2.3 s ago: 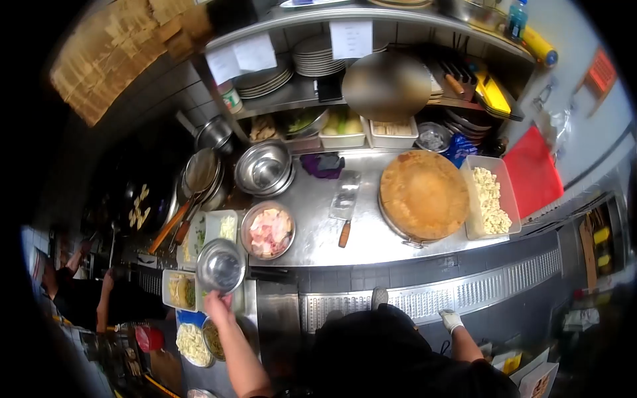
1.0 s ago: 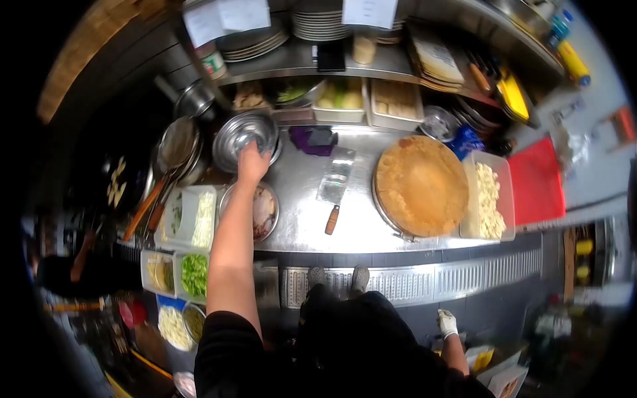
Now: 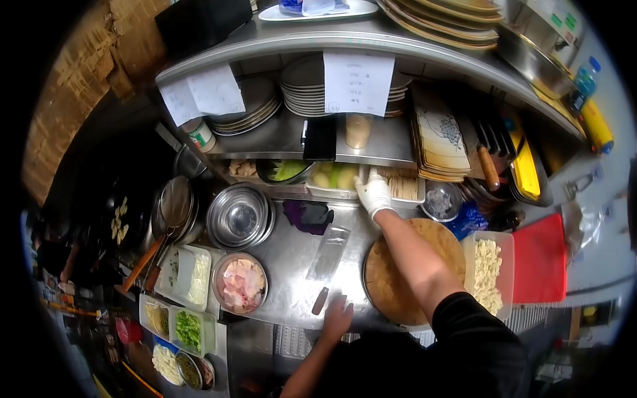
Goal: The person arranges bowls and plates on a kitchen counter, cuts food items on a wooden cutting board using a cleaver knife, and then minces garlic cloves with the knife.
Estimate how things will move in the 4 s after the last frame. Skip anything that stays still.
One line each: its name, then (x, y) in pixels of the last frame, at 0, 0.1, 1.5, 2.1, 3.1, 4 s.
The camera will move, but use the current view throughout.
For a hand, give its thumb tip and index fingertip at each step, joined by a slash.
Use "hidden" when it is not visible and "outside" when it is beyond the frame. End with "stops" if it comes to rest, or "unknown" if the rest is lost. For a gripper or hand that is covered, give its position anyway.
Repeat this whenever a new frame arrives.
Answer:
small empty steel bowl: (238, 215) (238, 215) (238, 215) (238, 215) (226, 227) outside
left hand: (352, 304)/(346, 295) (357, 292)/(350, 283) (365, 202)/(360, 183) (273, 216)/(254, 207) (234, 236)/(234, 229) outside
right hand: (358, 181)/(373, 174) (373, 172)/(375, 178) (433, 209)/(436, 199) (444, 282)/(444, 269) (385, 325)/(379, 313) (357, 315)/(364, 294)

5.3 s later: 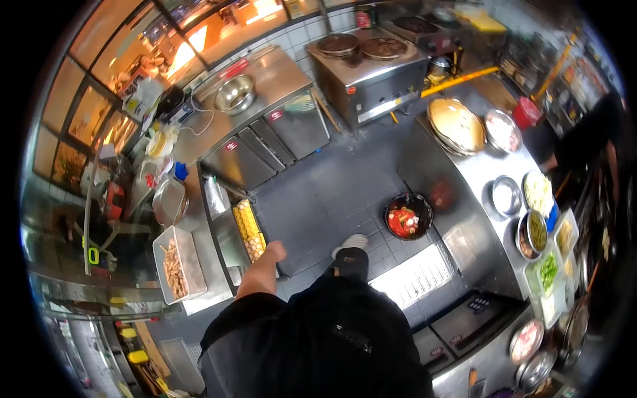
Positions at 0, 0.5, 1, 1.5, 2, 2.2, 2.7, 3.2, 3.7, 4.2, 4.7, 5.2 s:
small empty steel bowl: (506, 196) (506, 196) (506, 196) (506, 196) (506, 196) (506, 196) (506, 196) (506, 196) (506, 196) (506, 196) (506, 201) (497, 302)
large steel bowl of brown sauce: (235, 95) (235, 95) (237, 94) (321, 108) (462, 108) (467, 113) (466, 115) (511, 136) (521, 185) (500, 178) (478, 186) (505, 188)
left hand: (286, 252)/(281, 247) (251, 117)/(250, 120) (243, 103)/(238, 102) (296, 125)/(303, 126) (439, 109)/(440, 112) (454, 113)/(455, 114) (455, 117)/(457, 120) (491, 134)/(491, 136) (501, 170)/(503, 171) (475, 168)/(477, 168) (455, 194)/(456, 193) (488, 192)/(488, 192)
right hand: (449, 346)/(468, 347) (399, 266)/(418, 263) (369, 329)/(383, 337) (352, 340)/(362, 348) (357, 376)/(361, 380) (337, 372)/(337, 376) (338, 348)/(336, 350) (379, 355)/(378, 360) (430, 326)/(433, 330) (508, 238)/(501, 238) (505, 218)/(503, 218) (489, 321)/(487, 319)

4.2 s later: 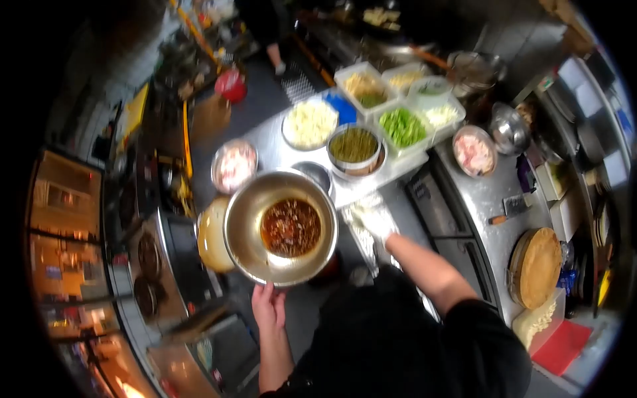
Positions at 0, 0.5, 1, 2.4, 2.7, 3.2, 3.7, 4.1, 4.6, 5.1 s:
small empty steel bowl: (313, 175) (310, 190) (424, 214) (477, 216) (478, 217) (491, 212) (495, 198) stops
large steel bowl of brown sauce: (281, 228) (290, 263) (296, 194) (296, 185) stops
steel dish of raw meat: (234, 165) (234, 165) (234, 165) (235, 161) (218, 165) (196, 236) (201, 257) (196, 284) (195, 331) (185, 303)
beige floral ceramic plate: (216, 235) (216, 235) (216, 235) (216, 235) (216, 235) (216, 235) (216, 235) (216, 235) (221, 232) (203, 207)
left hand: (268, 283)/(268, 273) (297, 315)/(295, 308) (297, 234)/(297, 230) (220, 182)/(222, 180) (207, 192)/(208, 192) (193, 267)/(193, 266) (207, 294)/(206, 294) (217, 323)/(212, 318) (231, 362)/(223, 357) (218, 340)/(211, 334)
right hand: (354, 210)/(352, 212) (330, 194)/(330, 196) (442, 221)/(440, 222) (479, 238)/(479, 241) (480, 239)/(478, 241) (489, 230)/(486, 231) (488, 213)/(481, 213) (275, 219)/(277, 228) (246, 232)/(246, 235) (232, 200)/(230, 202)

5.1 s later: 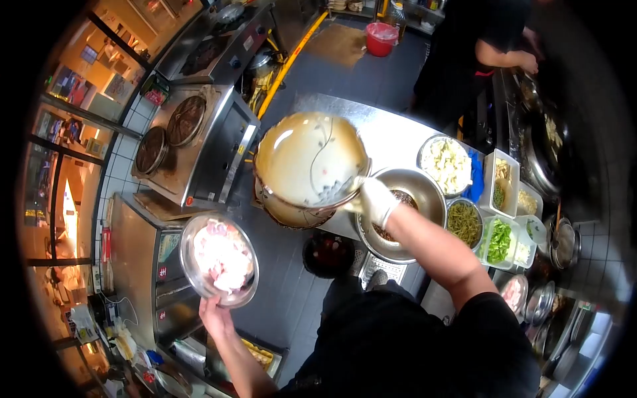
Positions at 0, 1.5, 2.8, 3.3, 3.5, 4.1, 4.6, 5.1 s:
small empty steel bowl: (489, 336) (489, 336) (489, 336) (489, 336) (489, 337) (510, 347) (518, 308) (530, 228)
steel dish of raw meat: (219, 261) (297, 184) hidden (311, 199) stops
beige floral ceramic plate: (312, 160) (375, 132) (409, 156) stops
left hand: (217, 297)/(210, 281) (275, 210)/(266, 207) (408, 333)/(407, 321) (473, 362)/(481, 352) (482, 336)/(479, 334) (503, 343)/(503, 341) (499, 308)/(498, 307) (515, 225)/(511, 222)
right hand: (351, 187)/(347, 186) (405, 146)/(407, 150) outside outside outside outside outside outside

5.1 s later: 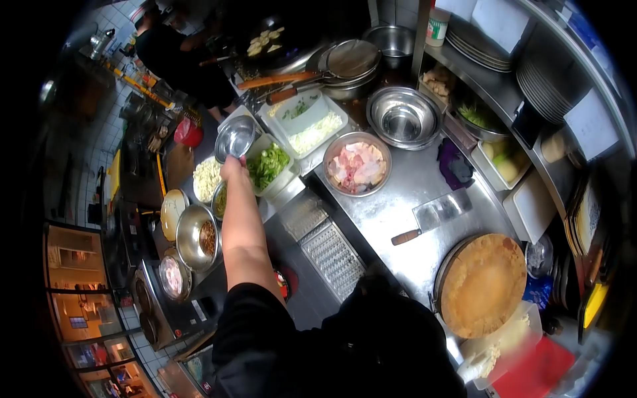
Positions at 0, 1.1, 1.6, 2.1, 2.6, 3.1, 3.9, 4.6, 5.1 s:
handful of garlic cloves: hidden hidden hidden hidden hidden hidden hidden (556, 310) (505, 286)
left hand: (231, 154)/(232, 154) (409, 275)/(411, 271) (415, 293)/(419, 289) (430, 299)/(433, 294) (432, 302)/(434, 297) (436, 308)/(439, 303) (434, 306)/(436, 302) (439, 303)/(442, 299) (427, 260)/(433, 245)
right hand: (475, 355)/(492, 353) (543, 308)/(544, 305) (540, 301)/(543, 293) (537, 300)/(536, 300) (538, 298)/(538, 295) (528, 293)/(529, 289) (537, 296)/(537, 293) (558, 312)/(559, 307) (501, 289)/(505, 283)

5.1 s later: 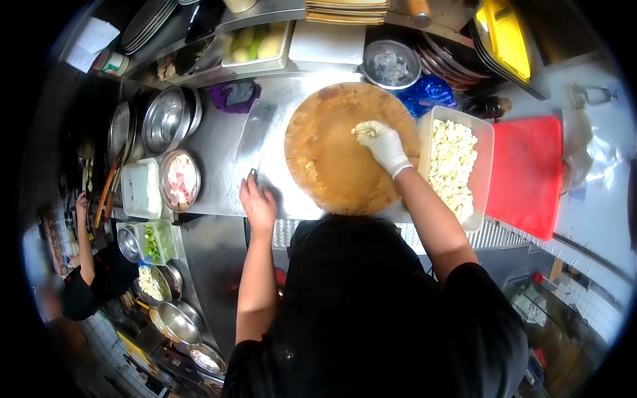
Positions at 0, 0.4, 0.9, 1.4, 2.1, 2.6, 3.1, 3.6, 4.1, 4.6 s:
cleaver with wooden handle: (255, 141) (255, 141) (255, 141) (255, 141) (256, 138) (282, 165) (298, 142) (268, 169) (291, 181) (303, 187)
handful of garlic cloves: (362, 129) (343, 132) (345, 134) (342, 135) (350, 136) (348, 140) (345, 144) (342, 149) (365, 161) (365, 161)
left hand: (263, 191)/(252, 177) (286, 199)/(275, 179) (276, 191)/(278, 185) (302, 158)/(305, 150) (257, 181)/(252, 158) (260, 215)/(266, 191) (273, 207)/(281, 183) (254, 220)/(258, 196) (266, 229)/(275, 208) (269, 229)/(284, 209)
right hand: (359, 137)/(358, 128) (347, 155)/(349, 133) (348, 156)/(358, 133) (344, 149)/(350, 127) (334, 176)/(329, 168) (341, 146)/(327, 130) (364, 146)/(357, 131) (349, 155)/(346, 152) (370, 170)/(366, 152) (385, 166)/(388, 150)

